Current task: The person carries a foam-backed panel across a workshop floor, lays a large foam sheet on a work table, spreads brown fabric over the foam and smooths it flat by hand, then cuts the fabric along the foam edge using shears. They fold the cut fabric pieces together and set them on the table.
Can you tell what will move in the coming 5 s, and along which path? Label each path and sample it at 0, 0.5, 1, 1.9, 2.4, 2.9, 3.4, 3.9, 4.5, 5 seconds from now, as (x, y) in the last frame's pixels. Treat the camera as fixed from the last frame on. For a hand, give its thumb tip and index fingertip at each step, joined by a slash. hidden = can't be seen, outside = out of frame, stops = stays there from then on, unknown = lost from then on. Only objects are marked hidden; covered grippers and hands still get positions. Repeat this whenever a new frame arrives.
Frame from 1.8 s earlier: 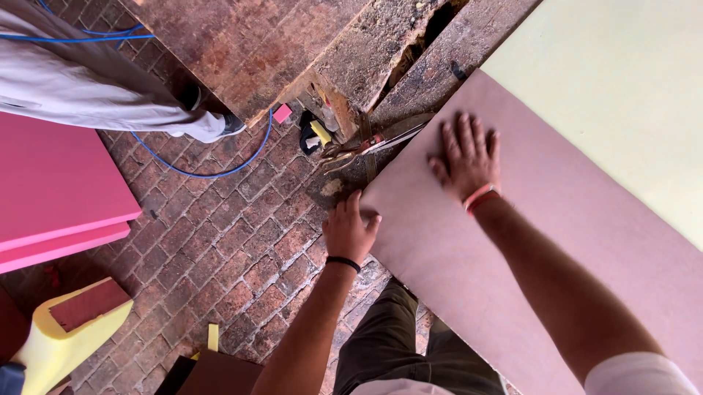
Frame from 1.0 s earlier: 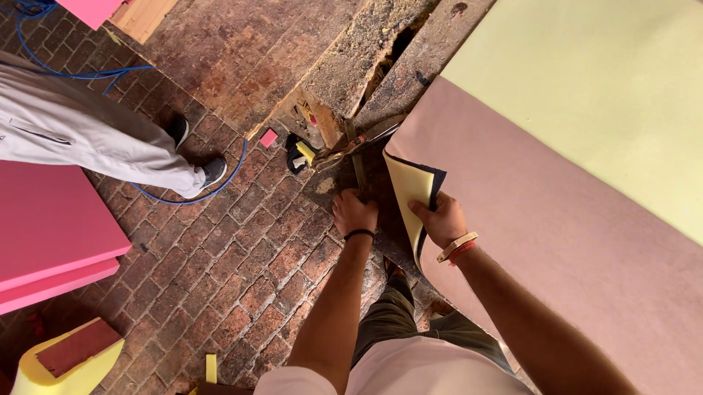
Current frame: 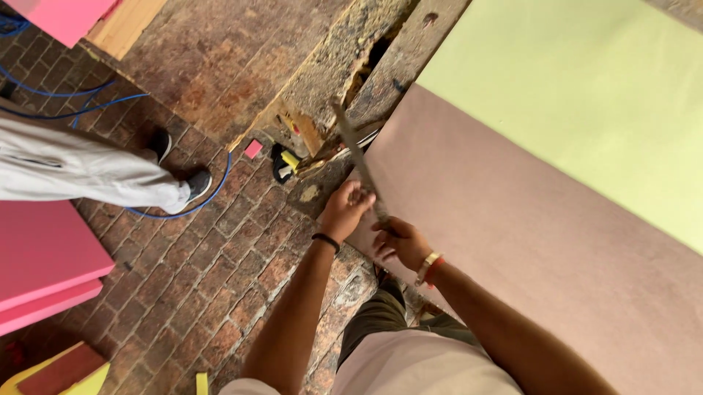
long flat metal blade: (359, 162) (446, 176) (449, 188) (480, 129) (460, 120) (478, 138) (543, 185) (591, 215) (648, 258) outside
large tailor's shears: (341, 151) (353, 151) (322, 70) (319, 81) (319, 81) (319, 81) (319, 81) (319, 81) (319, 81) hidden
left hand: (372, 197)/(367, 189) (340, 164)/(335, 149) (318, 87)/(302, 71) (443, 138)/(426, 104) (436, 137)/(418, 104) (433, 138)/(418, 108) (448, 156)/(428, 126) (629, 293)/(623, 247) (622, 285)/(609, 244) outside
right hand: (382, 236)/(373, 229) (446, 236)/(440, 232) (445, 246)/(439, 242) (523, 167)/(518, 165) (505, 141)/(500, 140) (533, 164)/(524, 163) (605, 216)/(594, 210) (671, 258)/(652, 242) outside outside

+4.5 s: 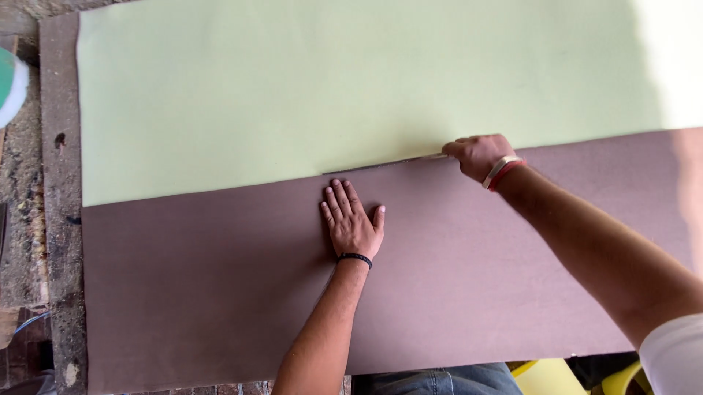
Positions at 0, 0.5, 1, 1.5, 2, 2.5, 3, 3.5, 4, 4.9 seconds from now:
long flat metal blade: (390, 163) (476, 142) (560, 132) (608, 127) outside outside outside outside outside outside
left hand: (380, 207)/(343, 182) (514, 200)/(476, 167) (521, 190)/(482, 161) (589, 186)/(548, 154) (688, 172)/(648, 143) outside/(692, 143) outside outside outside (625, 216)/(600, 185)
right hand: (469, 153)/(451, 154) (549, 135)/(528, 131) (636, 118)/(612, 122) (691, 123)/(660, 115) outside outside outside outside outside outside

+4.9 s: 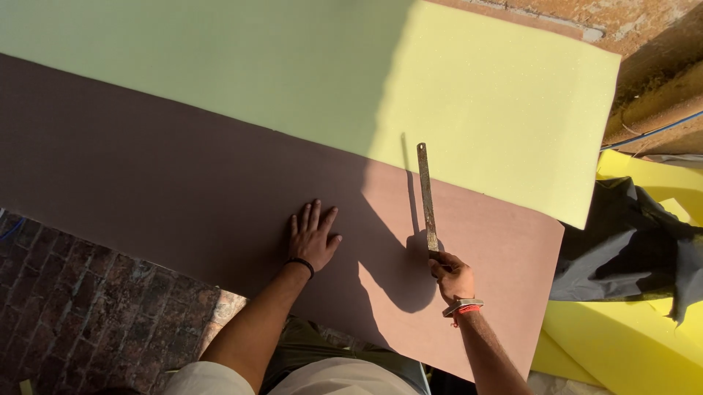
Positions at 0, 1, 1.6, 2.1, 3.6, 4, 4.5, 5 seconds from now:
brown fabric with navy reverse side: (247, 208) (247, 208) (247, 208) (247, 208) (284, 199) (324, 213) (357, 263) (352, 227)
long flat metal blade: (427, 201) (187, 100) (102, 36) stops
left hand: (338, 237)/(333, 207) (133, 215)/(131, 182) (63, 185)/(65, 157) outside (91, 199)/(105, 193) (133, 208)/(146, 201) (185, 207)/(193, 205) (205, 231)/(201, 197)
right hand: (431, 260)/(433, 251) (231, 155)/(237, 152) (143, 140)/(155, 122) (78, 205)/(92, 179) (100, 183)/(119, 180) (206, 212)/(205, 205) (312, 275)/(312, 258) (249, 240)/(258, 234)

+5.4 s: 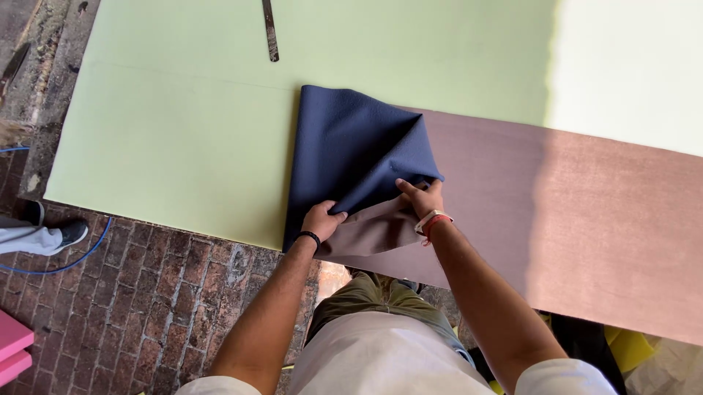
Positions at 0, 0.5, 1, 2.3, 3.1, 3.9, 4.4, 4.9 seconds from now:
brown fabric with navy reverse side: (472, 197) (501, 213) (596, 209) (532, 172) stops
long pale yellow foam strip: (181, 154) (181, 154) (181, 154) (181, 154) (181, 154) (181, 154) (181, 154) (281, 190)
left hand: (345, 215)/(337, 204) (358, 201)/(358, 193) (407, 212)/(404, 202) (294, 248)/(296, 237) (180, 254)/(201, 258) (141, 197)/(153, 198) (124, 173)/(122, 167) (107, 158)/(101, 156)
right hand: (400, 183)/(428, 179) (507, 210)/(519, 190) outside (356, 243)/(351, 216) (192, 275)/(190, 262) (159, 174)/(159, 178) (183, 175)/(187, 174) (270, 240)/(288, 245)

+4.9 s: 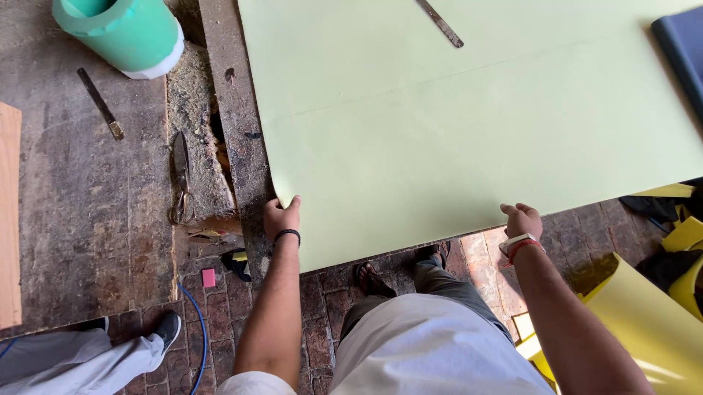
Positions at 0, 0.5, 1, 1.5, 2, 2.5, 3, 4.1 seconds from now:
left hand: (298, 199)/(281, 203) (280, 199)/(275, 207) (271, 208)/(267, 215) (283, 217)/(265, 216) (396, 201)/(377, 181) (548, 219)/(546, 191) (619, 256)/(621, 242) outside
right hand: (504, 205)/(514, 206) (510, 199)/(511, 207) (499, 206)/(499, 210) (492, 222)/(492, 225) (554, 225)/(549, 226) (646, 316)/(637, 313) outside outside

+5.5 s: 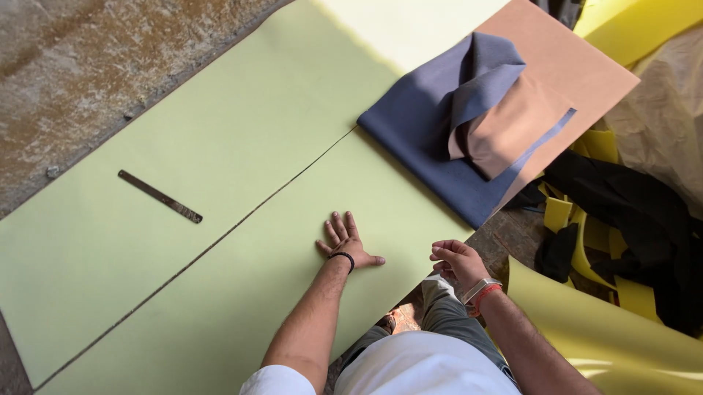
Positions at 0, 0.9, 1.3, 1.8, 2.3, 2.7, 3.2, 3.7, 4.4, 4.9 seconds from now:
brown fabric with navy reverse side: (500, 110) (500, 110) (500, 110) (500, 110) (500, 110) (476, 110) (480, 103) (483, 102) (476, 108) (477, 109)
long pale yellow foam strip: (280, 285) (280, 285) (280, 285) (280, 285) (280, 285) (311, 253) (303, 248) (308, 247) (330, 224) (330, 224)
left hand: (380, 265)/(345, 212) (358, 275)/(329, 253) (369, 292)/(340, 278) (413, 266)/(387, 252) (466, 215)/(450, 194) (470, 205)/(466, 185) (467, 208)/(467, 202) (467, 206)/(467, 203) (468, 188)/(465, 184) (465, 109)/(448, 107)
right hand: (436, 248)/(435, 246) (376, 235)/(347, 202) (372, 220)/(353, 197) (479, 184)/(475, 183) (560, 129)/(559, 127) (592, 94)/(592, 99) (596, 91)/(605, 88) (600, 88)/(611, 85) (572, 98)/(574, 94) (519, 123)/(514, 124)

